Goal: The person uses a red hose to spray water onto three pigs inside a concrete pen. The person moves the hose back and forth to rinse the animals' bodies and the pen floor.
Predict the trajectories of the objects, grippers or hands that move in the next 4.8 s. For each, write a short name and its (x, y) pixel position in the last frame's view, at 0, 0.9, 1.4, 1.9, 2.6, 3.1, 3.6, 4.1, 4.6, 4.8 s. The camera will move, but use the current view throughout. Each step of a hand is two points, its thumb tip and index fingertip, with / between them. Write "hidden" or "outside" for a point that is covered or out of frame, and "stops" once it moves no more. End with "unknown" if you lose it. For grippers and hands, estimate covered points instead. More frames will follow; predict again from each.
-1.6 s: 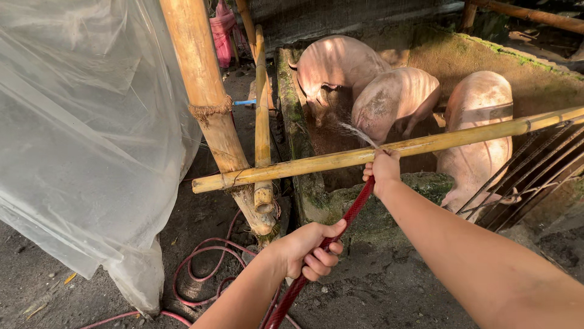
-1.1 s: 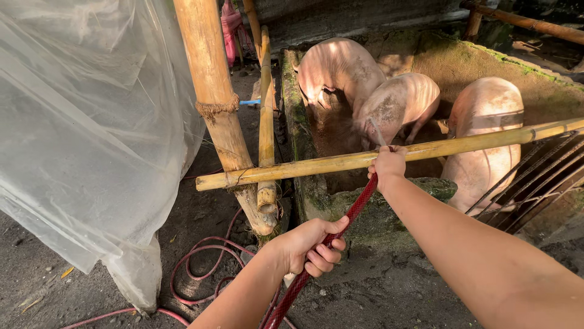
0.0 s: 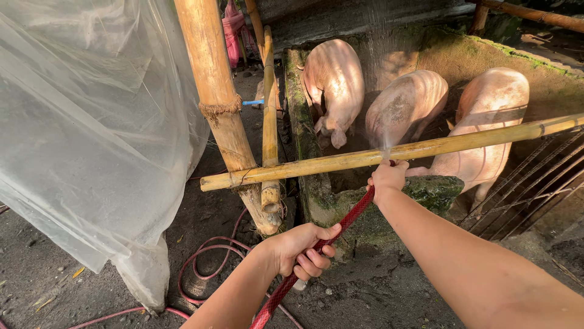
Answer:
red hose: (351, 216) (354, 184) (358, 177) (365, 173) (381, 164) (382, 159) (380, 164) (359, 185) (347, 177) (346, 175)
left hand: (339, 225)/(319, 248) (347, 187)/(329, 210) (351, 176)/(336, 201) (360, 174)/(348, 196) (383, 161)/(374, 182) (381, 159)/(369, 179) (377, 161)/(363, 179) (353, 183)/(336, 202) (339, 177)/(322, 196) (337, 175)/(320, 194)
right hand: (385, 160)/(389, 164) (390, 130)/(393, 130) (389, 122)/(393, 123) (392, 118)/(396, 119) (399, 121)/(405, 119) (403, 117)/(408, 115) (405, 120)/(410, 119) (385, 138)/(390, 137) (376, 126)/(381, 125) (376, 124)/(380, 123)

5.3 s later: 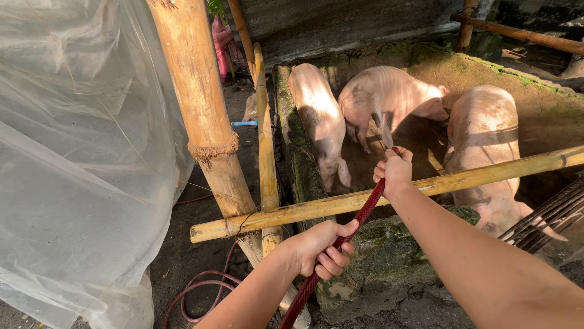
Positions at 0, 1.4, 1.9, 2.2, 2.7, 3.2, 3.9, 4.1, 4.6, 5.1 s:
red hose: (363, 214) (358, 208) (359, 206) (360, 199) (355, 207) (354, 206) (353, 198) (358, 196) (379, 211) (398, 214)
left hand: (357, 220)/(338, 246) (353, 213)/(338, 240) (357, 214)/(343, 241) (358, 205)/(344, 231) (354, 214)/(342, 242) (351, 213)/(341, 241) (357, 205)/(351, 235) (364, 203)/(359, 234) (397, 223)/(395, 258) (418, 228)/(419, 270)
right hand: (387, 151)/(393, 151) (385, 139)/(386, 141) (378, 137)/(378, 139) (377, 146)/(374, 145) (366, 147)/(365, 147) (370, 152)/(360, 157) (359, 136)/(361, 139) (364, 131)/(366, 133) (376, 149)/(375, 147) (391, 137)/(392, 138)

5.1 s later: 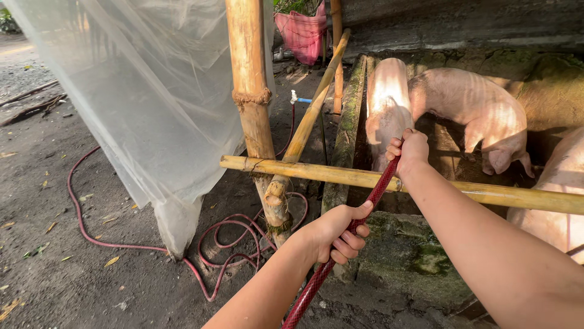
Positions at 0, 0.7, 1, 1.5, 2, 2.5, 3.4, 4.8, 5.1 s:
red hose: (375, 196) (380, 231) (388, 244) (403, 243) (433, 219) (444, 224) (424, 211) (405, 202) (412, 195)
left hand: (370, 201)/(354, 230) (379, 248)/(361, 284) (391, 267)/(371, 308) (407, 262)/(392, 301) (444, 227)/(437, 261) (464, 233)/(457, 262) (428, 219)/(414, 249) (400, 207)/(383, 234) (408, 199)/(392, 225)
right hand: (406, 133)/(405, 133) (408, 160)/(405, 156) (417, 163)/(417, 162) (430, 169)/(428, 165) (445, 145)/(446, 145) (448, 164)/(444, 164) (452, 140)/(449, 139) (449, 139)/(448, 138) (457, 134)/(456, 134)

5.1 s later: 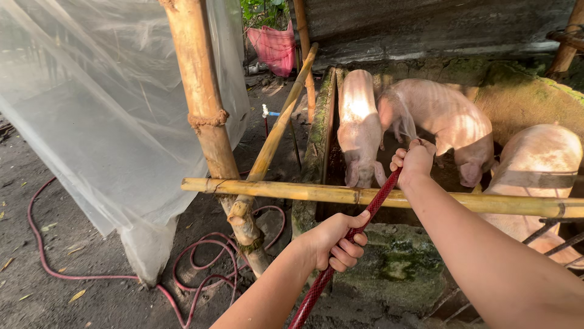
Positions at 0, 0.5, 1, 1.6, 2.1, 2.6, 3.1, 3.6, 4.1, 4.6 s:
red hose: (375, 204) (398, 195) (429, 204) (445, 194) (474, 220) (498, 234) (487, 235) (503, 244) (531, 246) (573, 247)
left hand: (367, 210)/(351, 237) (390, 196)/(376, 217) (424, 202)/(410, 220) (445, 192)/(432, 213) (479, 218)/(461, 235) (503, 235)/(487, 257) (489, 239)/(467, 257) (509, 251)/(483, 270) (543, 253)/(517, 273) outside/(571, 279)
right hand: (415, 141)/(415, 140) (446, 146)/(451, 140) (474, 167)/(480, 163) (486, 147)/(489, 146) (527, 186)/(536, 183) (556, 196)/(567, 195) (548, 197)/(559, 193) (565, 203)/(576, 202) outside outside

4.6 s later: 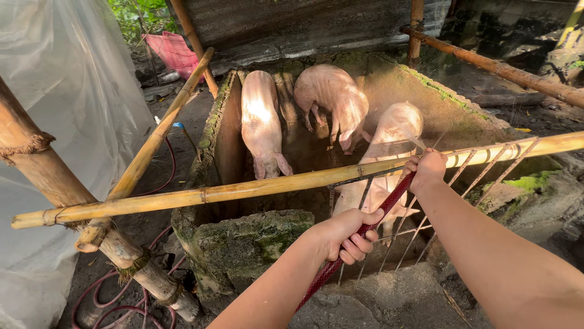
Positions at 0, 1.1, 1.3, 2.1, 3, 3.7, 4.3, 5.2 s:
red hose: (388, 205) (392, 202) (393, 202) (381, 205) (371, 209) (382, 209) (393, 212) (389, 202)
left hand: (382, 210)/(363, 232) (395, 207)/(379, 233) (394, 210)/(378, 235) (375, 209)/(358, 236) (361, 213)/(341, 240) (375, 215)/(357, 241) (392, 218)/(375, 242) (385, 203)/(368, 223)
right hand: (426, 158)/(428, 153) (419, 150)/(422, 148) (419, 152)/(421, 149) (412, 149)/(417, 145) (406, 153)/(411, 152) (411, 153)/(418, 151) (415, 157)/(423, 155) (417, 155)/(421, 154)

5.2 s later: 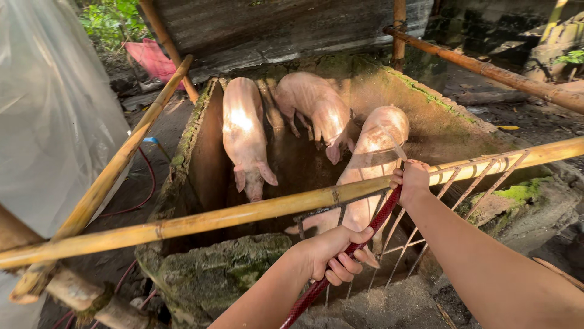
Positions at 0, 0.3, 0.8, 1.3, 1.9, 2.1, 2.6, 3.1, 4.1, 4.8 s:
red hose: (378, 221) (368, 212) (367, 193) (368, 192) (366, 220) (367, 224) (378, 238) (372, 269) outside outside
left hand: (372, 228)/(353, 252) (359, 216)/(340, 237) (357, 194)/(337, 212) (357, 192)/(338, 212) (356, 224)/(336, 246) (360, 231)/(341, 255) (375, 257)/(355, 288) (368, 304)/outside outside outside
right hand: (407, 165)/(412, 164) (398, 163)/(406, 162) (400, 149)/(406, 147) (402, 147)/(406, 146) (391, 175)/(392, 177) (391, 174)/(392, 177) (405, 174)/(412, 169) (405, 199)/(401, 199) (358, 281)/(361, 288) (388, 289)/(389, 290)

